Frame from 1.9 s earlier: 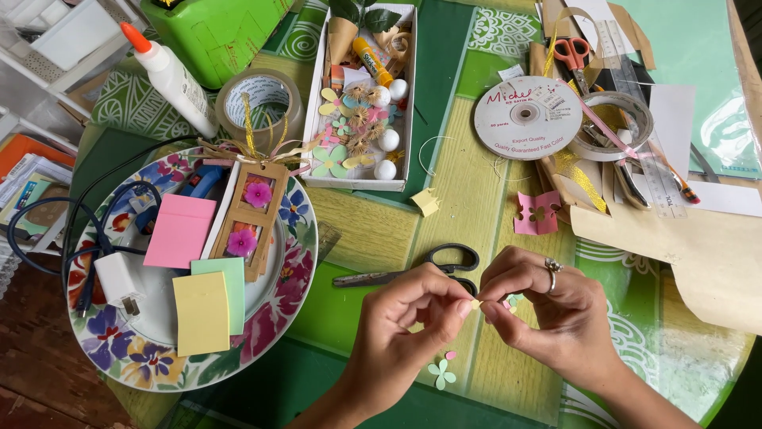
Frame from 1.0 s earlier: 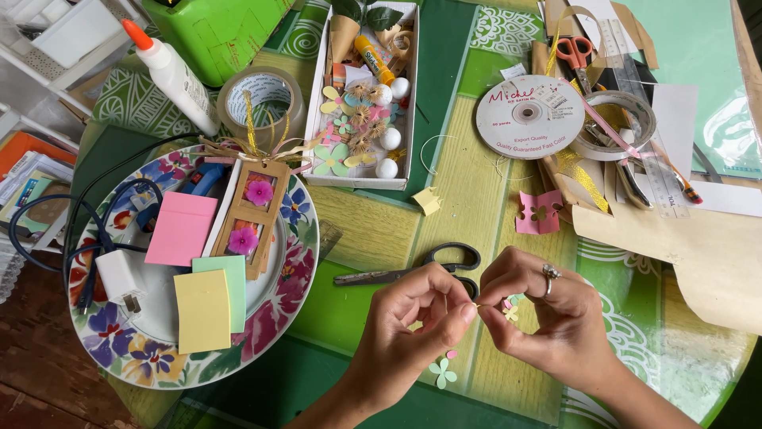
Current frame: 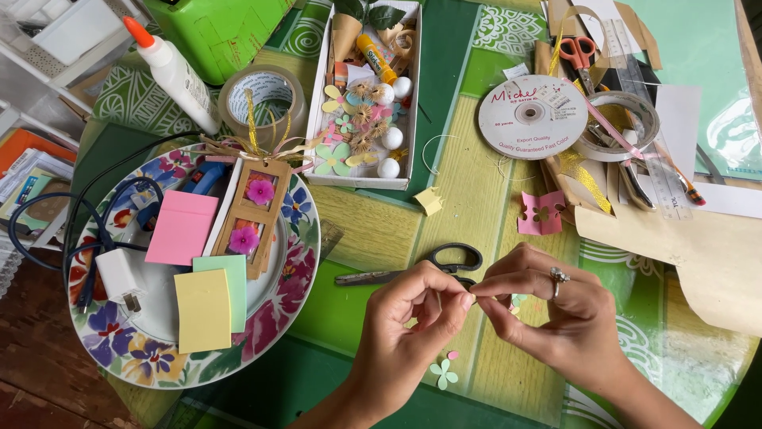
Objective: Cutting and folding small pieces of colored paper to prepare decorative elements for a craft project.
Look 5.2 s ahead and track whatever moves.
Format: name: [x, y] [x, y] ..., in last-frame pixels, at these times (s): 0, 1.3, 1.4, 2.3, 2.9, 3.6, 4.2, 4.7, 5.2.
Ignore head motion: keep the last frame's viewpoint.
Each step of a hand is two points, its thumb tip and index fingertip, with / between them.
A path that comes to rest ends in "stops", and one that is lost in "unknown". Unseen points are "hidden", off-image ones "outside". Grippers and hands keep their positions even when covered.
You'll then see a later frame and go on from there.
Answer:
left hand: [468, 301]/[465, 313] [475, 302]/[479, 297] [473, 298]/[479, 296] [467, 302]/[477, 288] [472, 303]/[482, 287] [460, 291]/[472, 295] [472, 306]/[479, 309] [475, 306]/[478, 289] [469, 297]/[474, 295]
right hand: [478, 304]/[471, 295] [478, 303]/[480, 300] [475, 300]/[482, 300] [485, 312]/[482, 298] [491, 303]/[483, 294] [481, 289]/[482, 294] [496, 286]/[493, 286] [490, 290]/[489, 290] [489, 292]/[485, 290]

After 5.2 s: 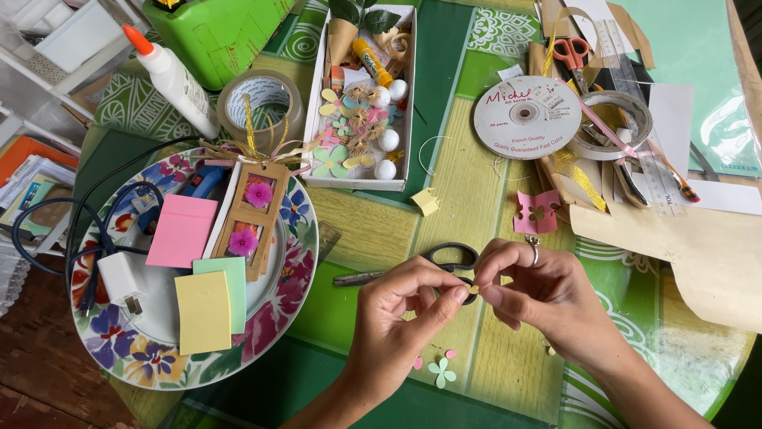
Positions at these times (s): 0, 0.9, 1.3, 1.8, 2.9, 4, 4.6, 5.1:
left hand: [463, 294]/[468, 292] [464, 297]/[471, 300] [466, 297]/[470, 294] [467, 297]/[469, 291] [462, 297]/[462, 300] stops
right hand: [484, 290]/[480, 288] [480, 297]/[473, 291] [480, 292]/[482, 294] [476, 295]/[477, 298] [471, 301]/[469, 299] [472, 304]/[468, 298] [472, 301]/[474, 286] [469, 305]/[471, 307]

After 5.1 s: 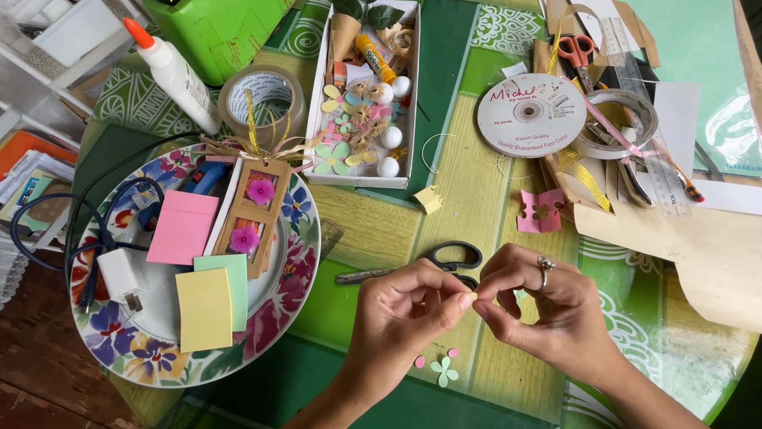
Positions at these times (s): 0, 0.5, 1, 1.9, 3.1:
black-handled scissors: [420, 269] [420, 269] [420, 269] [425, 267] [453, 301]
small yellow paper cutout: [474, 298] [474, 297] [472, 292] [458, 285] hidden
left hand: [468, 301]/[467, 305] [471, 301]/[471, 304] [470, 299]/[470, 302] [453, 291]/[457, 292] [363, 294]/[376, 303]
right hand: [474, 305]/[477, 307] [477, 304]/[478, 309] [477, 300]/[481, 308] [459, 296]/[447, 262] [451, 341]/[441, 330]

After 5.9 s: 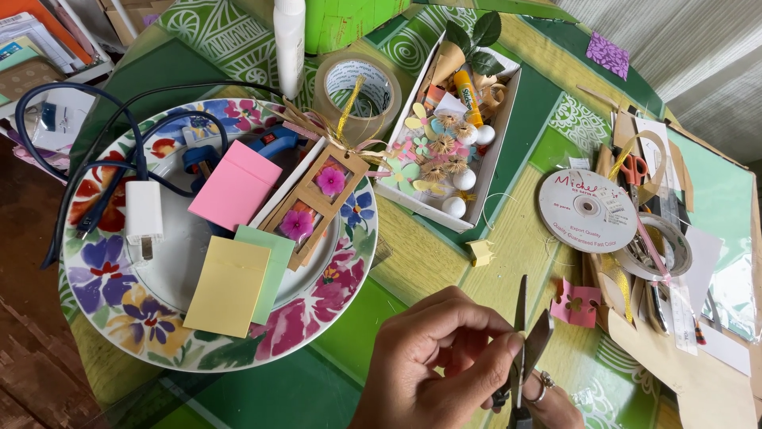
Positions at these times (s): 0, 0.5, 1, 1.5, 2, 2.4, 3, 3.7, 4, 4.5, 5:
black-handled scissors: hidden hidden [523, 384] [527, 386] [523, 381] [528, 371] [512, 362] [511, 362] [510, 363] [516, 366] [518, 363]
small yellow paper cutout: [520, 336] [523, 338] [525, 342] [530, 346] [518, 356] [532, 337] [515, 330] [507, 332] [504, 336] [506, 348] [507, 345]
left hand: [518, 344]/[512, 354] [522, 347]/[513, 356] [523, 351]/[513, 360] [527, 355]/[514, 362] [513, 363]/[506, 368] [523, 358]/[525, 353] [512, 341]/[512, 345] [505, 347]/[504, 349] [505, 352]/[505, 356] [501, 362]/[505, 371] [502, 362]/[501, 364]

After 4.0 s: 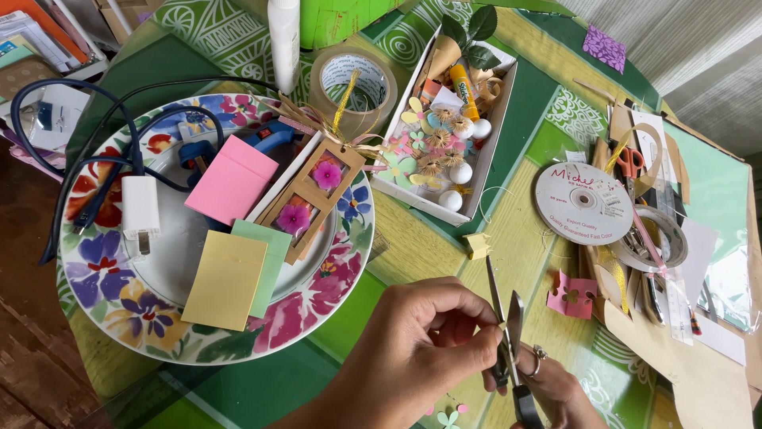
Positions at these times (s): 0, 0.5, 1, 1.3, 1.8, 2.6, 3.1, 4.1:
black-handled scissors: [508, 355] [514, 357] [515, 353] [527, 329] [467, 300] stops
small yellow paper cutout: [501, 325] [503, 337] [503, 334] [506, 330] [516, 346] [529, 369] [532, 377] [533, 368]
left hand: [502, 341]/[502, 345] [498, 350]/[502, 360] [499, 351]/[498, 353] [502, 343]/[502, 345] [520, 356]/[521, 364] [524, 370]/[517, 374] [527, 372]/[522, 378] [535, 380]/[537, 375]
right hand: [508, 349]/[490, 381] [530, 413]/[496, 382] [536, 427]/[495, 382] [514, 379]/[516, 333] [489, 328]/[484, 308] [528, 382]/[527, 366] [527, 384]/[529, 374] [530, 373]/[520, 362]

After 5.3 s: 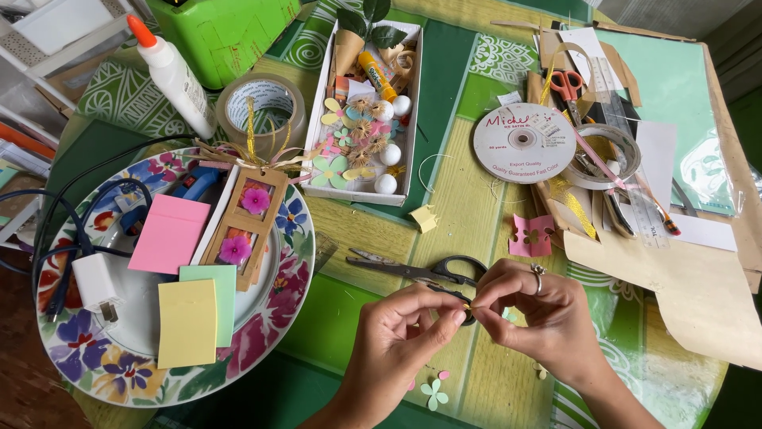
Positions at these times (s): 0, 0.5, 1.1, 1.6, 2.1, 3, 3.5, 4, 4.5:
small yellow paper cutout: [466, 307] [464, 308] [471, 317] [467, 315] [459, 313] [453, 390] [442, 383] stops
left hand: [460, 318]/[470, 313] [459, 317]/[469, 307] [464, 322]/[476, 314] [461, 319]/[469, 317] [464, 320]/[468, 318] [401, 369]/[394, 370] [404, 380]/[403, 377] [415, 367]/[405, 380] [432, 362]/[422, 366]
right hand: [474, 315]/[474, 312] [475, 320]/[472, 313] [483, 316]/[481, 314] [476, 309]/[465, 302] [471, 316]/[464, 307] [455, 384]/[457, 388] [482, 353]/[473, 347] [520, 320]/[511, 313] [493, 346]/[479, 339]

